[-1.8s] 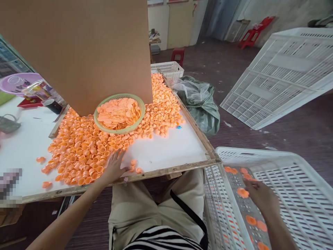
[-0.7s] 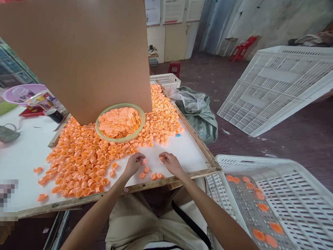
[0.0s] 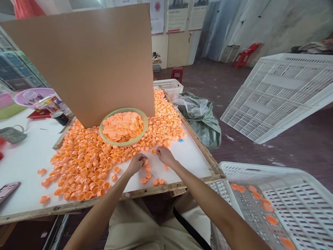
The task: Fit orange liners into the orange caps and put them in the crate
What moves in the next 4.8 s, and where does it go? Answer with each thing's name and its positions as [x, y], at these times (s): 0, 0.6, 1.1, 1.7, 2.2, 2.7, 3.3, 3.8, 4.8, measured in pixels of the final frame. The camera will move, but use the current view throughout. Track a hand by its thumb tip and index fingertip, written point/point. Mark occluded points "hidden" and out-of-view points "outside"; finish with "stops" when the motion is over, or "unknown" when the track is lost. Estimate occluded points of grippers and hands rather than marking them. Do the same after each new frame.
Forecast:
flat orange liner: hidden hidden hidden [135, 127] [158, 154] [167, 162] [167, 163] [167, 163] hidden
left hand: [143, 159]/[146, 159] [143, 146]/[146, 146] [129, 130]/[129, 125] [139, 127]/[139, 129] [158, 155]/[157, 155] [165, 165]/[164, 165] [167, 165]/[165, 163] [166, 165]/[166, 165] [128, 123]/[129, 124]
right hand: [158, 152]/[156, 154] [149, 155]/[145, 151] [141, 162]/[140, 160] [164, 157]/[162, 152] [164, 155]/[161, 154] [168, 163]/[170, 166] stops

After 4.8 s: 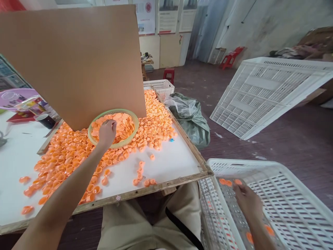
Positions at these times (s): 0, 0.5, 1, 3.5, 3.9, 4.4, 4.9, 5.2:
flat orange liner: hidden hidden hidden hidden [150, 158] [156, 163] stops
orange plastic cap: [142, 164] [142, 164] [142, 164] [142, 164] [145, 163] [149, 163] [157, 166] [157, 165]
left hand: [117, 125]/[119, 126] [151, 154]/[152, 156] [152, 154]/[152, 156] [116, 135]/[116, 138] [145, 154]/[145, 156] [148, 162]/[150, 163] [157, 164]/[156, 163] [156, 163]/[155, 163]

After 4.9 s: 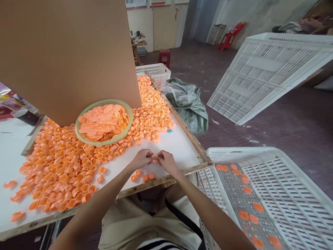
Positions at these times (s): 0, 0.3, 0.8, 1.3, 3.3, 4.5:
orange plastic cap: [138, 171] [138, 171] [138, 171] [138, 171] [138, 171] [155, 164]
left hand: [155, 159]/[154, 158] [154, 158]/[153, 158] [154, 157]/[153, 158] [154, 158]/[153, 157] [138, 142]/[139, 143] [155, 162]/[153, 161]
right hand: [156, 157]/[157, 158] [155, 157]/[158, 158] [156, 157]/[157, 158] [156, 156]/[158, 157] [213, 172]/[211, 169] [156, 160]/[158, 161]

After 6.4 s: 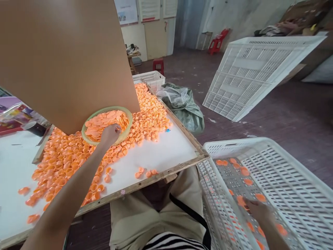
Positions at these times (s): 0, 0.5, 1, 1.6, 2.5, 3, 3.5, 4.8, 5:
flat orange liner: hidden hidden [113, 125] [169, 163] [163, 158] stops
orange plastic cap: [148, 174] [148, 174] [148, 174] [154, 169] [162, 163] stops
left hand: [120, 132]/[122, 130] [121, 132]/[120, 132] [121, 126]/[119, 129] [155, 169]/[157, 164] [162, 160]/[162, 159] [163, 157]/[161, 158] [165, 157]/[162, 158] [163, 160]/[161, 158] [163, 160]/[160, 158]

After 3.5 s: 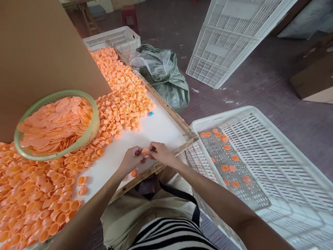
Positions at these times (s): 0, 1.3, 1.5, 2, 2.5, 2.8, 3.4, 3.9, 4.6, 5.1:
flat orange liner: [146, 151] [146, 152] [145, 153] [218, 138] hidden hidden hidden hidden hidden hidden
flat orange liner: hidden hidden hidden hidden hidden [112, 152] [143, 164] [141, 156] stops
orange plastic cap: [132, 193] [132, 193] [132, 193] [132, 193] [132, 193] [132, 193] [137, 166] [143, 161] stops
left hand: [148, 154]/[146, 155] [147, 155]/[144, 153] [147, 155]/[143, 153] [84, 136]/[86, 131] [60, 129]/[66, 130] [107, 157]/[106, 154] [137, 168]/[139, 168] [141, 160]/[140, 158] [142, 158]/[139, 157] [140, 159]/[139, 155]
right hand: [147, 153]/[150, 153] [146, 156]/[150, 156] [146, 157]/[149, 155] [217, 141]/[222, 142] [214, 151]/[213, 151] [161, 155]/[159, 153] [144, 165]/[142, 163] [144, 156]/[144, 157] [140, 157]/[144, 159] [140, 155]/[144, 156]

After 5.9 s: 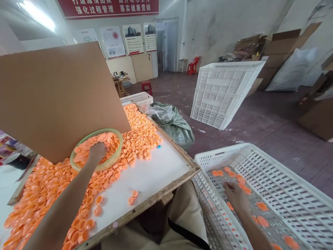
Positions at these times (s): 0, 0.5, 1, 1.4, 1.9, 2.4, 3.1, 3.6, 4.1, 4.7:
flat orange liner: hidden hidden [147, 186] [147, 186] [146, 183] [146, 181] [146, 181] [167, 168] hidden hidden
orange plastic cap: [135, 194] [135, 194] [139, 189] [141, 186] [147, 187] [147, 185] [147, 184] hidden hidden hidden
left hand: [105, 148]/[103, 148] [98, 145]/[98, 145] [137, 191]/[138, 183] [141, 189]/[142, 186] [146, 184]/[146, 185] [147, 182]/[145, 183] [148, 183]/[144, 181] [136, 178]/[135, 174] [102, 156]/[103, 152] [131, 169]/[133, 169]
right hand: [223, 183]/[223, 185] [179, 173]/[178, 175] [145, 182]/[145, 183] [148, 184]/[148, 183] [147, 183]/[149, 184] [148, 183]/[150, 182] [147, 185]/[150, 185] [168, 168]/[171, 174] [225, 187]/[227, 190] [158, 176]/[158, 173]

